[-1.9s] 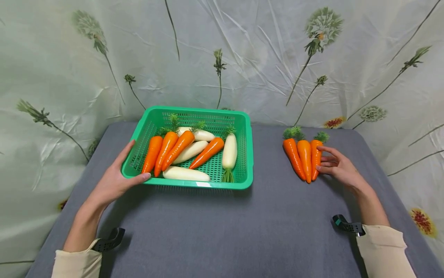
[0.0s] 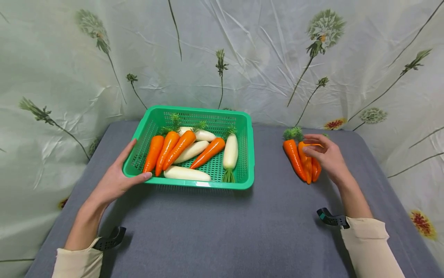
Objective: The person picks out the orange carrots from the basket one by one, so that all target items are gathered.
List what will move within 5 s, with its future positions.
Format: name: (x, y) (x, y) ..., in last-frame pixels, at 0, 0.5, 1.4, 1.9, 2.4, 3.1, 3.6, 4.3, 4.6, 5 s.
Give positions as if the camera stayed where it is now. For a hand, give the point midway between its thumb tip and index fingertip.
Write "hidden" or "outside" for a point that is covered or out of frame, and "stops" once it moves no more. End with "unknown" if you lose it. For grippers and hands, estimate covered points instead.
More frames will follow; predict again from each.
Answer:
orange carrot with green top: (210, 151) (210, 151) (210, 151) (210, 151) (210, 151) (210, 151) (206, 153) (212, 134) (213, 133) (214, 131)
right hand: (302, 143) (283, 137) (256, 134) (239, 133) (223, 136) (212, 142) (204, 150) (203, 137) (205, 136) (208, 136)

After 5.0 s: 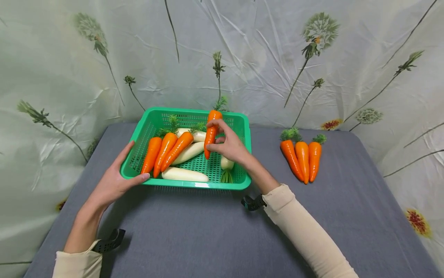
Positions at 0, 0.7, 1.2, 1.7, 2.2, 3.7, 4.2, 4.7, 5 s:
orange carrot with green top: (212, 132) (228, 118) (247, 115) (265, 116) (291, 119) (327, 154) (322, 158) (317, 158) (313, 158)
right hand: (205, 137) (220, 121) (244, 114) (263, 113) (289, 116) (322, 149) (322, 154) (319, 158) (316, 158)

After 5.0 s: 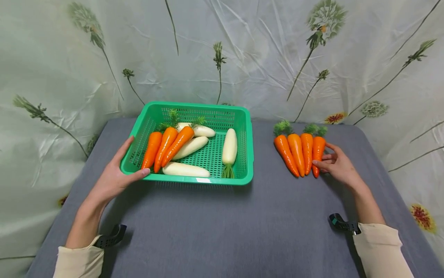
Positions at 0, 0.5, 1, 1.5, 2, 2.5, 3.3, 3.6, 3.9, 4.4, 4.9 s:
right hand: (320, 153) (321, 152) (321, 146) (308, 140) (286, 132) (269, 130) (239, 129) (223, 130) (210, 133) (195, 137) (180, 143)

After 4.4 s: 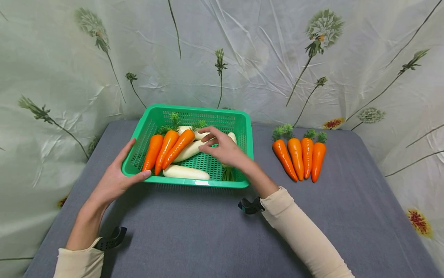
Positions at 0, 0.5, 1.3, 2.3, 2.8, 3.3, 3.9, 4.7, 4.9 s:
orange carrot with green top: (179, 147) (179, 147) (177, 146) (184, 142) (192, 140) (208, 131) (238, 121) (277, 121) (287, 122)
right hand: (196, 140) (181, 145) (170, 146) (177, 137) (183, 137) (199, 128) (232, 116) (275, 115) (286, 116)

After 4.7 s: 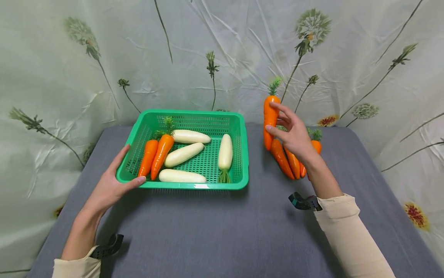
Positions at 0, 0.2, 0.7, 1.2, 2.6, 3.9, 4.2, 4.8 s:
orange carrot with green top: (270, 120) (279, 121) (300, 124) (320, 136) (324, 160) (320, 157) (318, 157) (312, 157)
right hand: (267, 115) (278, 116) (299, 121) (317, 134) (327, 155) (326, 155) (324, 155) (320, 155)

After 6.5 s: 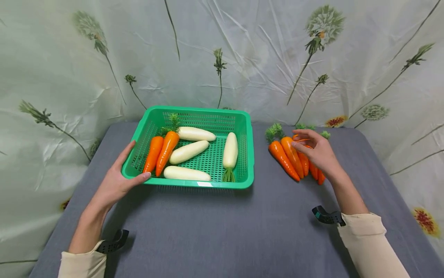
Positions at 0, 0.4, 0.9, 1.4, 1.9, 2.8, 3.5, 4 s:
right hand: (291, 137) (274, 134) (254, 132) (237, 134) (212, 140) (178, 140) (166, 143) (160, 147)

